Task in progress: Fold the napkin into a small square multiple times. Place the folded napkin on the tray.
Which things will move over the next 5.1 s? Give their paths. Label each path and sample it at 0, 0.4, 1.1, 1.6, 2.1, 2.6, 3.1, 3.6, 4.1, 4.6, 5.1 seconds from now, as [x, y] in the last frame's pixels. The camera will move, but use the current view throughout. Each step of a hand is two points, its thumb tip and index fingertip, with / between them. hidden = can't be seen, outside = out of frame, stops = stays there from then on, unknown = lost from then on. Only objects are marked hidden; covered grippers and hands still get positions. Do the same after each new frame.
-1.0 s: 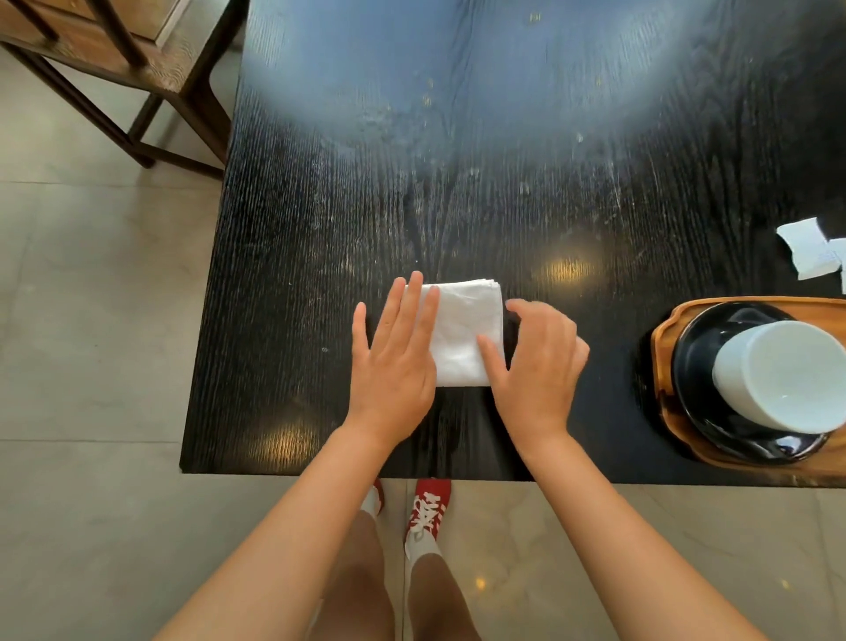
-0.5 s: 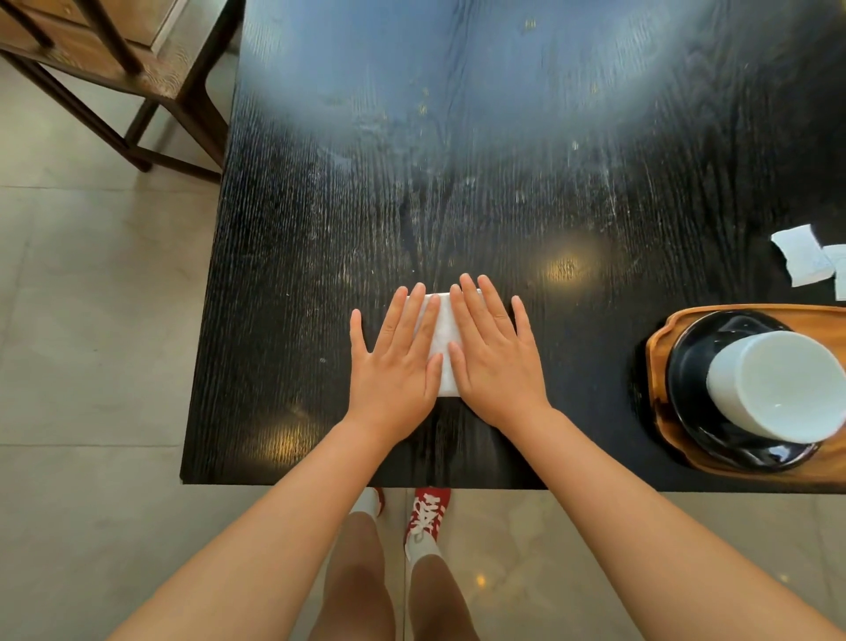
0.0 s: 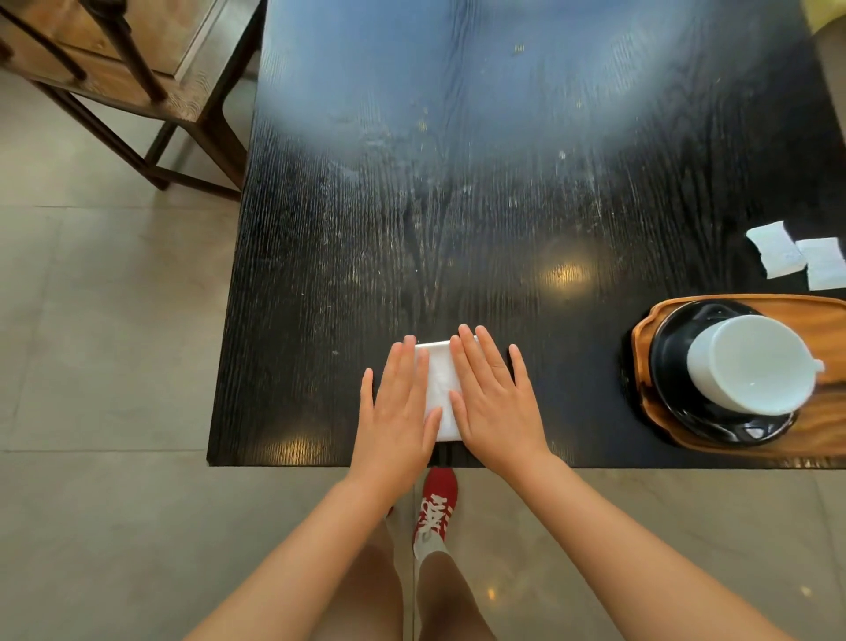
white folded napkin: [444, 391] [441, 394] [453, 403] [457, 425] [523, 472] [778, 572] outside outside [832, 368] [802, 363] [776, 355]
left hand: [432, 400]/[416, 345] [405, 382]/[399, 370] [422, 404]/[435, 386] [417, 415]/[426, 400] [477, 475]/[494, 464] [787, 619]/outside outside outside outside outside outside
right hand: [455, 385]/[462, 337] [457, 392]/[464, 342] [472, 397]/[513, 352] [505, 429]/[499, 413] [604, 524]/[602, 499] outside outside outside outside outside outside

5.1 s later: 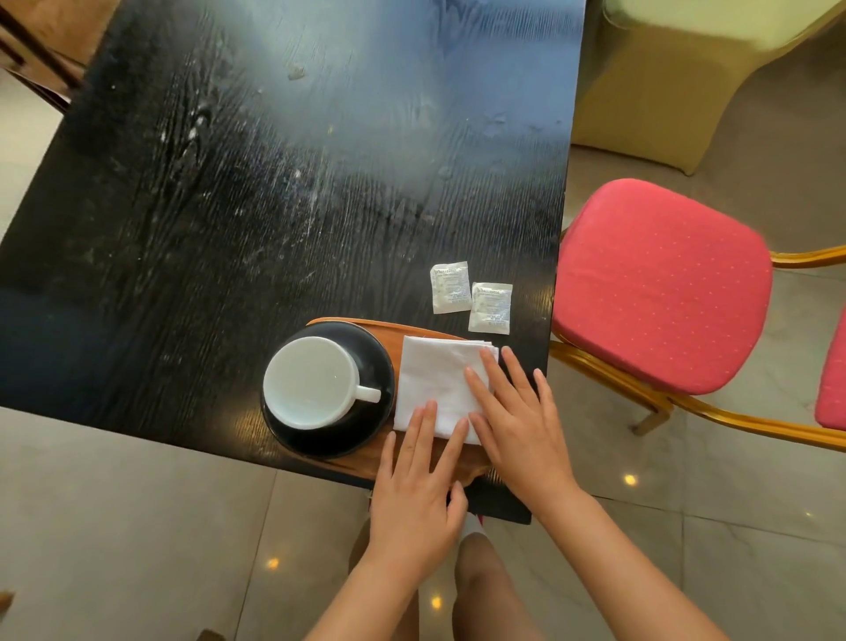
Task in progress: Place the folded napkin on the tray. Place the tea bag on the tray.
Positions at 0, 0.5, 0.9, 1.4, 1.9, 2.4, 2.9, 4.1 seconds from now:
small tea bag packet: [449, 287] [449, 287] [450, 288] [440, 297] [445, 323] [421, 350] [395, 361] [417, 467]
small tea bag packet: [490, 308] [490, 308] [490, 310] [489, 309] [468, 341] [441, 363] [399, 365] [422, 474]
left hand: [457, 488]/[456, 419] [461, 480]/[458, 416] [446, 272]/[439, 245] [437, 280]/[433, 269] [437, 298]/[455, 300] [415, 346]/[437, 328] [369, 350]/[390, 377] [382, 470]/[394, 469]
right hand: [473, 416]/[474, 366] [480, 404]/[474, 371] [496, 310]/[504, 266] [509, 299]/[507, 294] [469, 307]/[472, 304] [439, 364]/[444, 340] [435, 381]/[429, 390] [447, 472]/[443, 470]

